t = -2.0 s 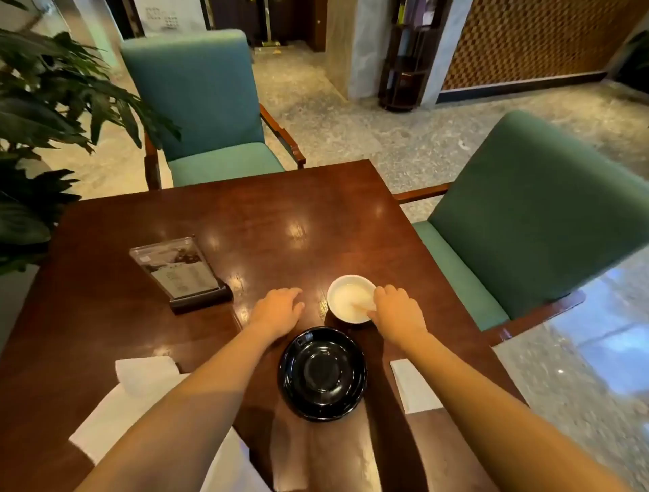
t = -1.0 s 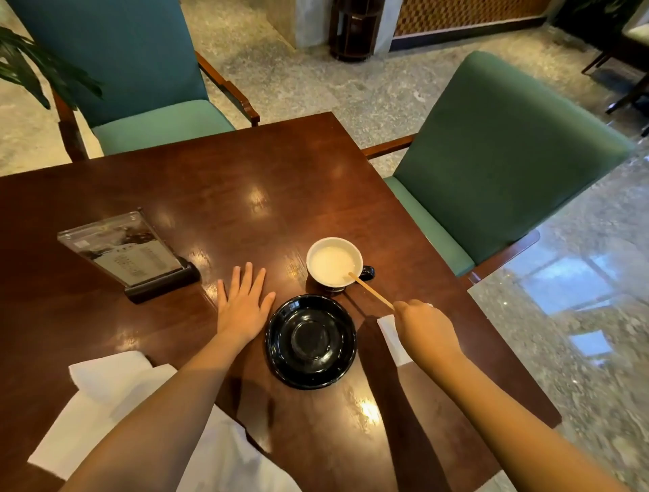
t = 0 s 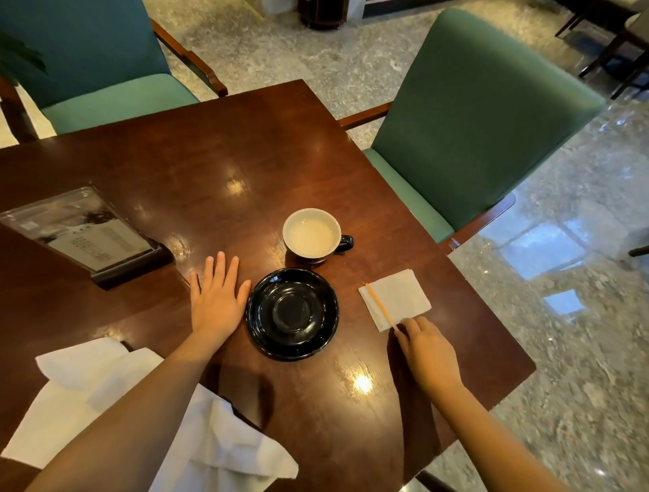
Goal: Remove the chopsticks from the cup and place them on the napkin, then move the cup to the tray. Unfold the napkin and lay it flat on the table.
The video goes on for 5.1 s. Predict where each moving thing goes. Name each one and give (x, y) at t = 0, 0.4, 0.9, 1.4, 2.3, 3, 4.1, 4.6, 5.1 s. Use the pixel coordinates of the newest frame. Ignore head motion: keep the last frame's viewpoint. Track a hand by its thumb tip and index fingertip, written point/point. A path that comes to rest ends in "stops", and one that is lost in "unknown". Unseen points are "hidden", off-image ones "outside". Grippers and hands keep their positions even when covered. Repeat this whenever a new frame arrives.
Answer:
black cup with white interior: (312, 235) (312, 235) (312, 234) (304, 220) (288, 304) (292, 305) (286, 312) stops
large white cloth napkin: (152, 421) (152, 421) (152, 421) (152, 421) (152, 421) (152, 421) (152, 421) (153, 457) (148, 474)
left hand: (246, 280)/(232, 256) (246, 280)/(230, 256) (246, 281)/(228, 257) (243, 281)/(223, 256) (222, 313)/(201, 299) (221, 313)/(200, 298) (215, 324)/(196, 296) (115, 384)/(91, 350) (89, 432)/(95, 401)
right hand: (398, 328)/(400, 323) (355, 244)/(357, 236) (342, 234)/(346, 249) (339, 222)/(345, 239) (323, 286)/(338, 299) (325, 286)/(329, 299) (320, 264)/(322, 267) (202, 332)/(195, 320) (216, 425)/(200, 419)

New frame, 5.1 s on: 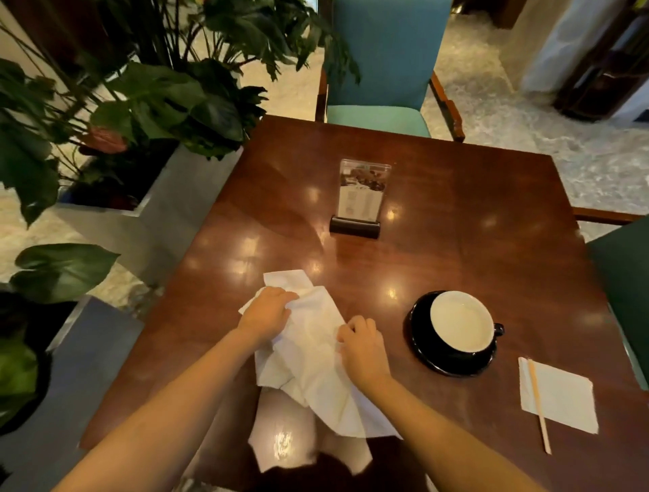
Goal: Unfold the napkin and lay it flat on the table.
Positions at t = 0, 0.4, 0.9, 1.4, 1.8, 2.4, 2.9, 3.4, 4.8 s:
large white cloth napkin: (312, 355) (311, 349) (300, 330) (283, 328) (289, 336) (282, 425) outside (282, 386) (296, 319)
left hand: (288, 306)/(296, 291) (278, 277)/(284, 285) (263, 284)/(267, 276) (223, 231)/(238, 243) (250, 288)/(253, 240) (163, 241)/(174, 247) outside/(28, 296) (227, 256)/(233, 277) (286, 244)/(287, 230)
right hand: (349, 366)/(345, 352) (351, 311)/(345, 313) (356, 286)/(350, 293) (383, 313)/(375, 310) (410, 255)/(395, 253) (380, 206)/(349, 220) (326, 280)/(320, 328) (381, 270)/(374, 276) (300, 247)/(311, 238)

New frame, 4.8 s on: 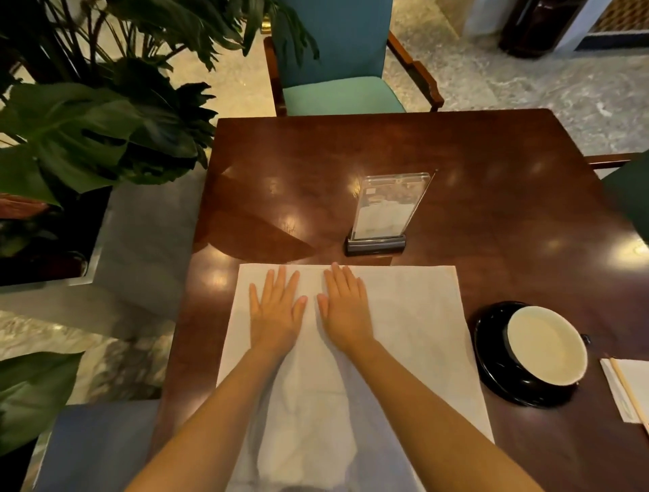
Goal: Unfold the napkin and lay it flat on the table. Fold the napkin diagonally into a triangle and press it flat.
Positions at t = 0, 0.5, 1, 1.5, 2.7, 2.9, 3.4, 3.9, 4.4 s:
large white cloth napkin: (340, 383) (329, 385) (332, 397) (340, 409) (337, 428) (338, 428) (345, 439) (344, 437) (346, 461)
left hand: (303, 293)/(295, 269) (269, 303)/(251, 277) (257, 330)/(244, 304) (270, 378)/(252, 342) outside/(261, 455) outside/(255, 469) outside/(227, 482) outside/(244, 487) outside
right hand: (321, 291)/(326, 271) (358, 301)/(362, 271) (348, 327)/(354, 304) (340, 399)/(343, 362) outside/(323, 487) outside outside outside outside

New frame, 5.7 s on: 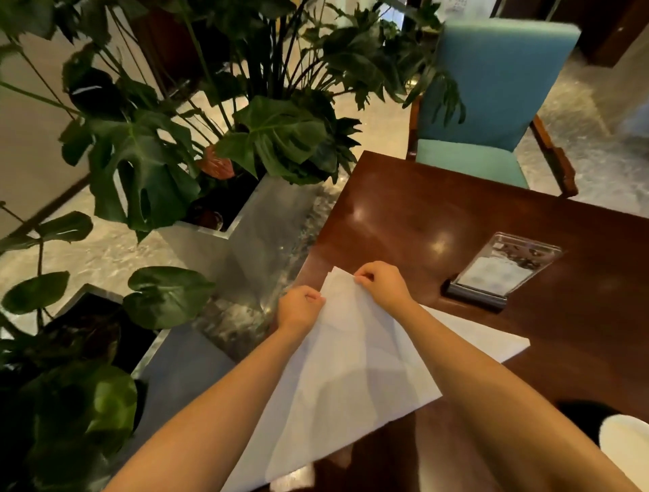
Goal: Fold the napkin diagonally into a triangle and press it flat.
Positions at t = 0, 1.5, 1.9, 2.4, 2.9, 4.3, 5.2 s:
large white cloth napkin: (355, 365) (355, 362) (374, 360) (387, 357) (371, 356) (382, 361) (395, 356)
left hand: (321, 296)/(322, 299) (318, 289)/(312, 299) (364, 315)/(365, 300) (364, 319)/(352, 290) (400, 411)/(387, 374) (282, 456)/(323, 405) (275, 401)/(285, 402)
right hand: (360, 276)/(355, 281) (364, 279)/(364, 278) (362, 275)/(361, 271) (427, 359)/(433, 330) (435, 361)/(442, 332) (410, 436)/(403, 420) (408, 424)/(401, 423)

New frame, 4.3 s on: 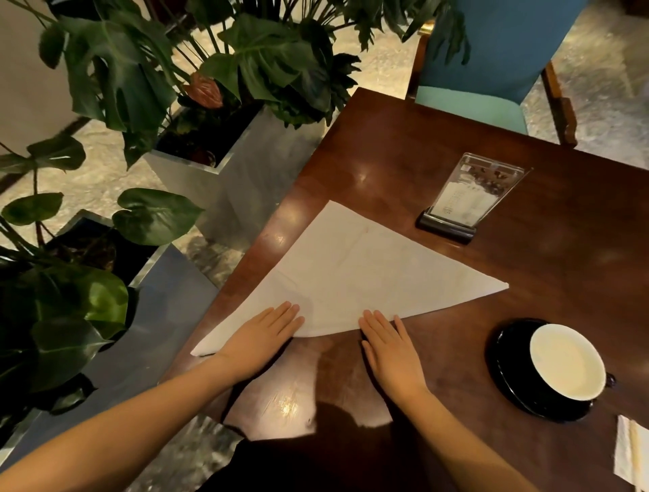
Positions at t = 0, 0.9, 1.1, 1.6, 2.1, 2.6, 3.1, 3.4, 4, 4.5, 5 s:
large white cloth napkin: (350, 278) (361, 273) (361, 274) (366, 273) (376, 271) stops
left hand: (255, 351)/(294, 314) (249, 303)/(258, 305) (249, 276)/(255, 275) (287, 226)/(293, 218) (323, 205)/(332, 199) (335, 214)/(340, 200) (333, 217)/(335, 200) (331, 216)/(334, 201) (297, 264)/(290, 268) (283, 268)/(282, 273) (314, 267)/(318, 252)
right hand: (366, 337)/(364, 329) (367, 328)/(362, 330) (369, 330)/(369, 328) (368, 335)/(373, 337) (368, 326)/(372, 337) (372, 332)/(378, 341) (364, 329)/(374, 336) (360, 332)/(373, 339) (359, 330)/(370, 338) (359, 330)/(370, 338) (360, 328)/(374, 332)

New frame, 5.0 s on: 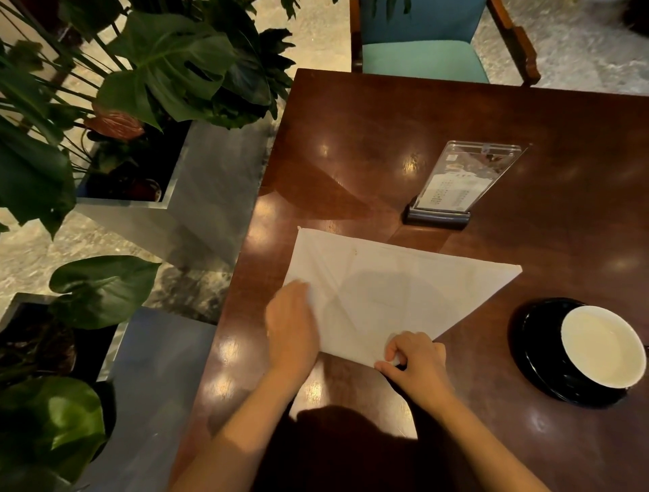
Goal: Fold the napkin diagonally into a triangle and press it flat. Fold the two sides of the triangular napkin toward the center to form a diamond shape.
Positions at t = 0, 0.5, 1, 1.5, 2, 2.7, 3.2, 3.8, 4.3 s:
large white cloth napkin: (373, 293) (378, 291) (373, 287) (368, 289) (350, 301) (346, 304) (316, 310) (305, 292) (298, 286)
left hand: (305, 306)/(305, 286) (335, 273)/(319, 239) (330, 263)/(318, 229) (326, 256)/(316, 217) (323, 378)/(318, 368) (326, 377)/(322, 381) (271, 378)/(273, 375) (289, 371)/(287, 374) (291, 365)/(286, 373)
right hand: (374, 361)/(390, 363) (374, 367)/(395, 369) (351, 352)/(357, 327) (332, 394)/(343, 369) (353, 389)/(350, 365) (389, 383)/(381, 369) (439, 354)/(436, 357) (343, 224)/(347, 237) (312, 219)/(326, 230)

